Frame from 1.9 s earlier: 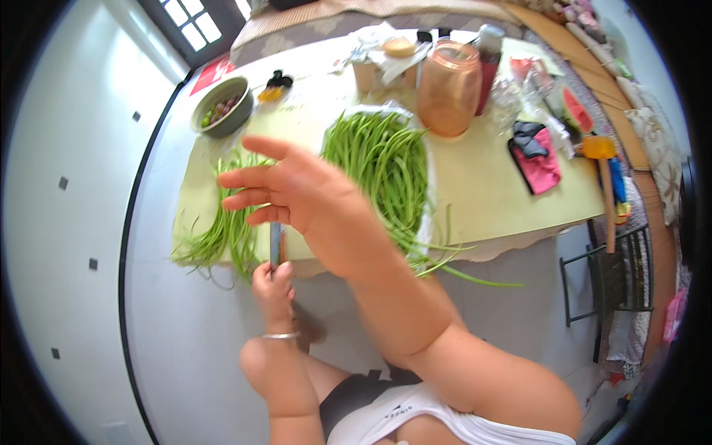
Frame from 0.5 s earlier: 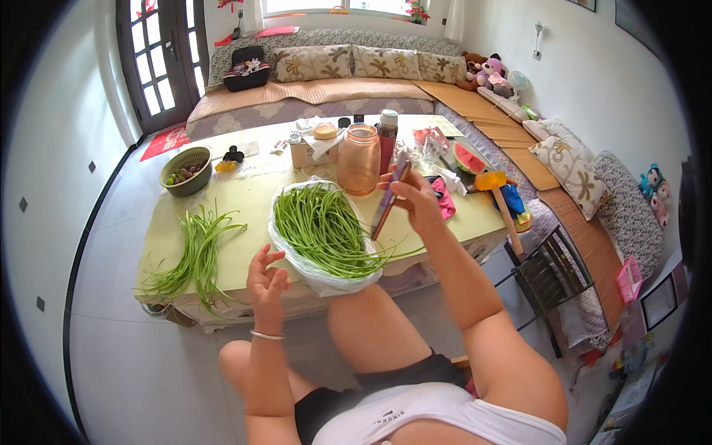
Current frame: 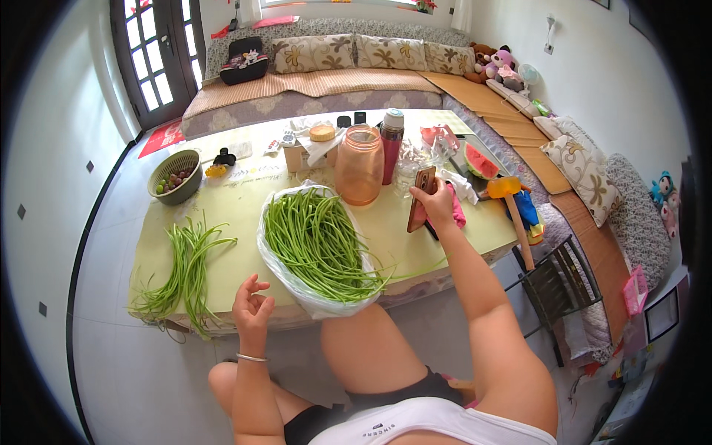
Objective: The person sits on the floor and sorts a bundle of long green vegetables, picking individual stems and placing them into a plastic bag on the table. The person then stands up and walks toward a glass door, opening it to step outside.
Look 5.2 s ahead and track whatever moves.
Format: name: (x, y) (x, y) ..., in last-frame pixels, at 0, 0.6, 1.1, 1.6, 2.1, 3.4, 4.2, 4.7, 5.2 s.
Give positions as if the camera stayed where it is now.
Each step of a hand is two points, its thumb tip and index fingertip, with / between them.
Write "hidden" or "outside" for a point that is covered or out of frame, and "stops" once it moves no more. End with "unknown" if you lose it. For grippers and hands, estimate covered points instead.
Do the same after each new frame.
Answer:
smartphone in a brown case: (422, 199) (414, 188) stops
white plastic bag of long green vegetables: (317, 247) (317, 247) (317, 247) (317, 247) (302, 258) stops
left hand: (270, 299)/(255, 275) (256, 294)/(244, 271) (264, 296)/(250, 272) (295, 299)/(299, 277) (269, 295)/(274, 293) (283, 268)/(273, 254) stops
right hand: (411, 190)/(423, 181) (400, 181)/(426, 172) (405, 185)/(426, 162) (269, 204)/(268, 196) (299, 226)/(296, 221) (374, 226)/(381, 224) (380, 262)/(386, 261) (311, 225)/(313, 218) (312, 287)/(319, 278)

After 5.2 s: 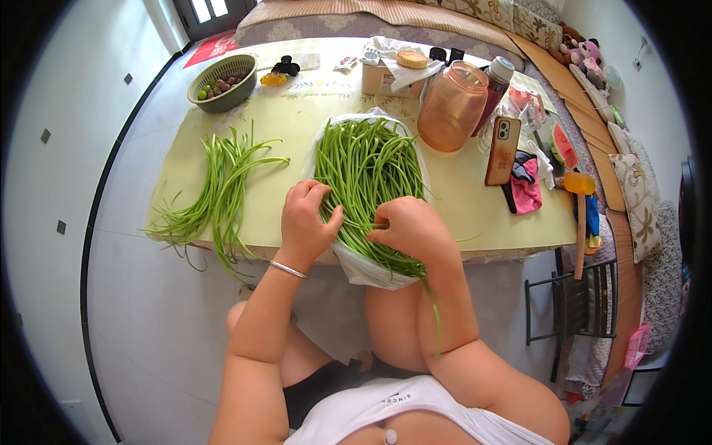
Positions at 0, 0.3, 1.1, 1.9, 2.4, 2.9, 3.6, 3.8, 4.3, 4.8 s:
white plastic bag of long green vegetables: (368, 194) (368, 194) (368, 194) (367, 196) (342, 197) stops
bunch of long green vegetable stems: hidden hidden hidden (401, 182) (406, 163) (377, 175) (352, 197) (349, 203) (398, 207) (390, 205)
left hand: (336, 207)/(328, 191) (330, 208)/(326, 191) (329, 207)/(326, 190) (372, 248)/(358, 232) (338, 230)/(323, 223) (327, 243)/(315, 241) (338, 204)/(331, 202) (337, 207)/(333, 207) (356, 216)/(357, 188) (339, 206)/(339, 176)
right hand: (374, 237)/(383, 227) (370, 238)/(374, 227) (386, 234)/(384, 226) (409, 175)/(407, 172) (430, 159)/(415, 155) (387, 171)/(375, 168) (352, 182)/(348, 185) (346, 187)/(343, 192) (420, 158)/(413, 160) (393, 166)/(388, 163)

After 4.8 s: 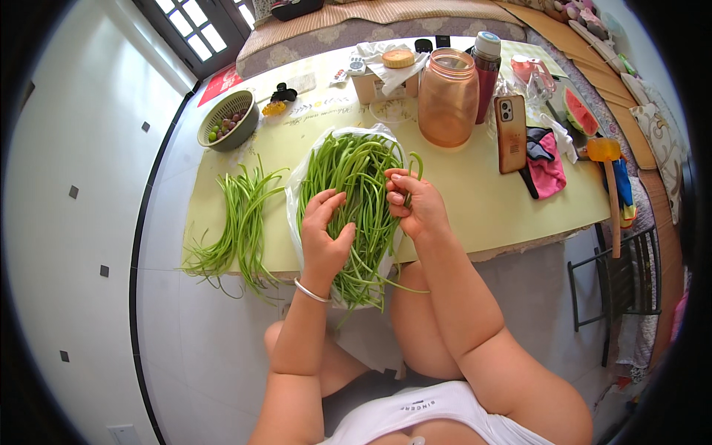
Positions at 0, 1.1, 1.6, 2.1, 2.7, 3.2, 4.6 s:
bunch of long green vegetable stems: (399, 215) (395, 206) (387, 206) (427, 208) (414, 212) (412, 211) (398, 212)
left hand: (348, 224)/(343, 195) (354, 229)/(353, 203) (367, 236)/(366, 208) (367, 231)/(365, 209) (374, 237)/(373, 220) (374, 230)/(361, 210) (341, 222)/(344, 209)
right hand: (395, 175)/(390, 173) (386, 174)/(378, 169) (377, 176)/(364, 178) (423, 161)/(419, 163) (390, 184)/(394, 179) (393, 175)/(388, 175) (378, 185)/(371, 170)

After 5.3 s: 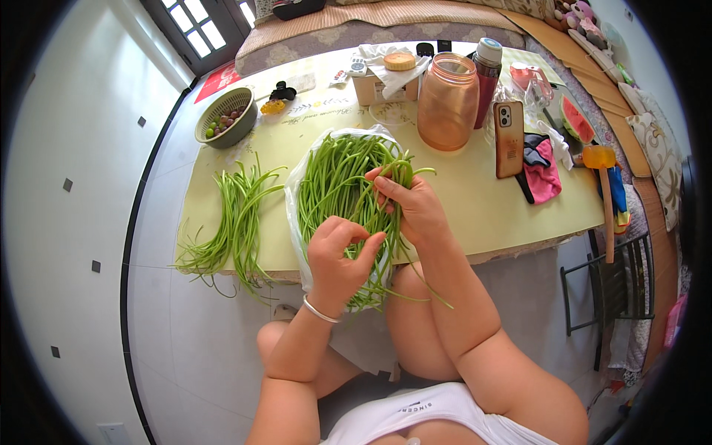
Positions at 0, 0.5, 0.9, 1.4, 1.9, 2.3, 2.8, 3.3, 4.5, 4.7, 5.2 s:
bunch of long green vegetable stems: (395, 214) (407, 204) (420, 200) (407, 208) (402, 214) (431, 197) (410, 207) (401, 207) (441, 199) (423, 209) (404, 213)
left hand: (372, 234)/(364, 233) (375, 250)/(366, 242) (325, 222)/(321, 221) (280, 214)/(276, 209) (364, 228)/(362, 217) (374, 250)/(368, 235) (355, 231)/(334, 209) (356, 231)/(343, 204) (362, 241)/(366, 217) (374, 250)/(375, 223) (355, 242)/(356, 211)
right hand: (379, 178)/(371, 177) (407, 162)/(400, 159) (444, 156)/(434, 154) (402, 168)/(391, 164) (403, 166)/(395, 172) (449, 151)/(439, 152) (405, 170)/(397, 169) (394, 173)/(379, 173) (465, 148)/(454, 149) (428, 158)/(418, 160) (395, 176)/(386, 178)

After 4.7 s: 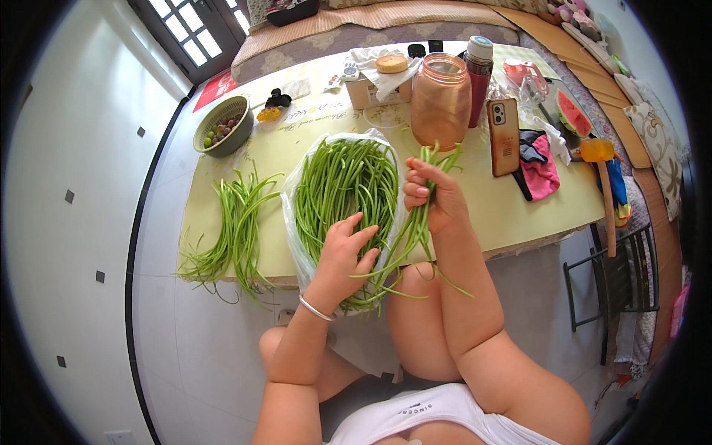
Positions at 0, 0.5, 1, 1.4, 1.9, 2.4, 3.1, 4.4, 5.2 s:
bunch of long green vegetable stems: (419, 211) (401, 216) (405, 215) (404, 215) (396, 218) (394, 218) (400, 215) (389, 215) (388, 216)
left hand: (373, 253)/(373, 227) (351, 246)/(352, 216) (371, 257)/(374, 236) (377, 251)/(364, 224) (377, 247)/(364, 214) (369, 246)/(372, 217) (363, 243)/(359, 230) (371, 249)/(359, 212) (335, 228)/(314, 207)
right hand: (422, 161)/(413, 162) (390, 179)/(382, 181) (395, 176)/(385, 174) (396, 177)/(387, 177) (385, 185)/(379, 184) (384, 186)/(379, 184) (393, 176)/(381, 176) (379, 187)/(368, 175) (382, 184)/(374, 182)

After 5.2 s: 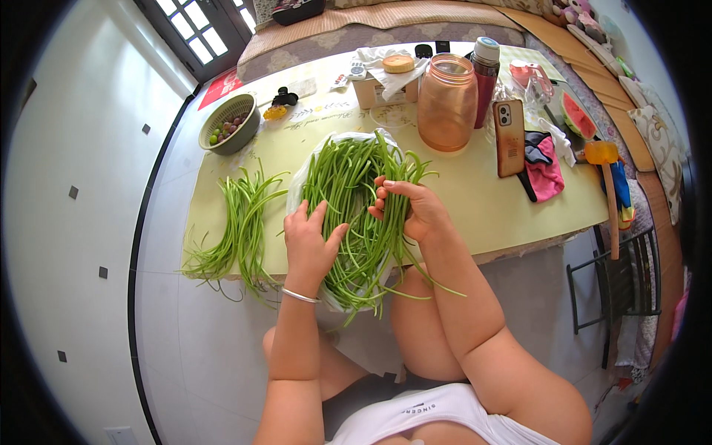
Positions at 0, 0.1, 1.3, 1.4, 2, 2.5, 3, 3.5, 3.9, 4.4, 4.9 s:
left hand: (341, 226)/(320, 205) (346, 228)/(323, 206) (354, 229)/(338, 216) (346, 225)/(333, 211) (355, 235)/(359, 229) (359, 242)/(364, 213) (342, 228)/(341, 214) (333, 225)/(314, 207) (339, 228)/(320, 205) (356, 236)/(343, 206) (381, 254)/(372, 219)

